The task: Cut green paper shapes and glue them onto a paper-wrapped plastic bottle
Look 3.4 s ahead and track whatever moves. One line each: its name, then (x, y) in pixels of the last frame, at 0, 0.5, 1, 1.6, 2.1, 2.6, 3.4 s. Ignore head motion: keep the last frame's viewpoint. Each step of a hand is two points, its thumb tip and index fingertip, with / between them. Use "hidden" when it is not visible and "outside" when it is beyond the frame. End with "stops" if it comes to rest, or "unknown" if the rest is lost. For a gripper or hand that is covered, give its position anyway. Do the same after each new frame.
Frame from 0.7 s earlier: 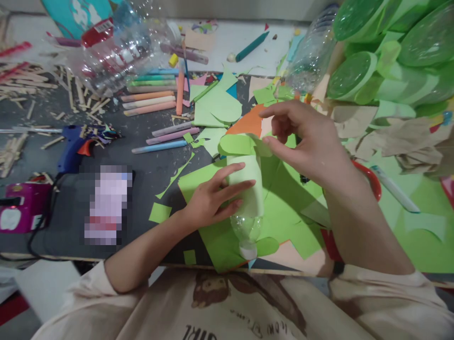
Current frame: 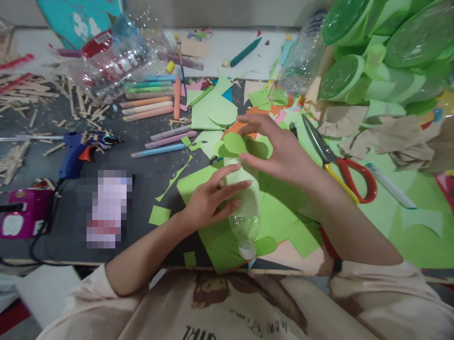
green paper oval cutout: (236, 144) (260, 141) (260, 141) (257, 141) (258, 140) (260, 141) (237, 146)
right hand: (237, 158)/(228, 124) (247, 155)/(239, 116) (250, 157)/(238, 124) (250, 157)/(237, 129) (248, 156)/(236, 129) (254, 159)/(244, 115) (257, 155)/(237, 123)

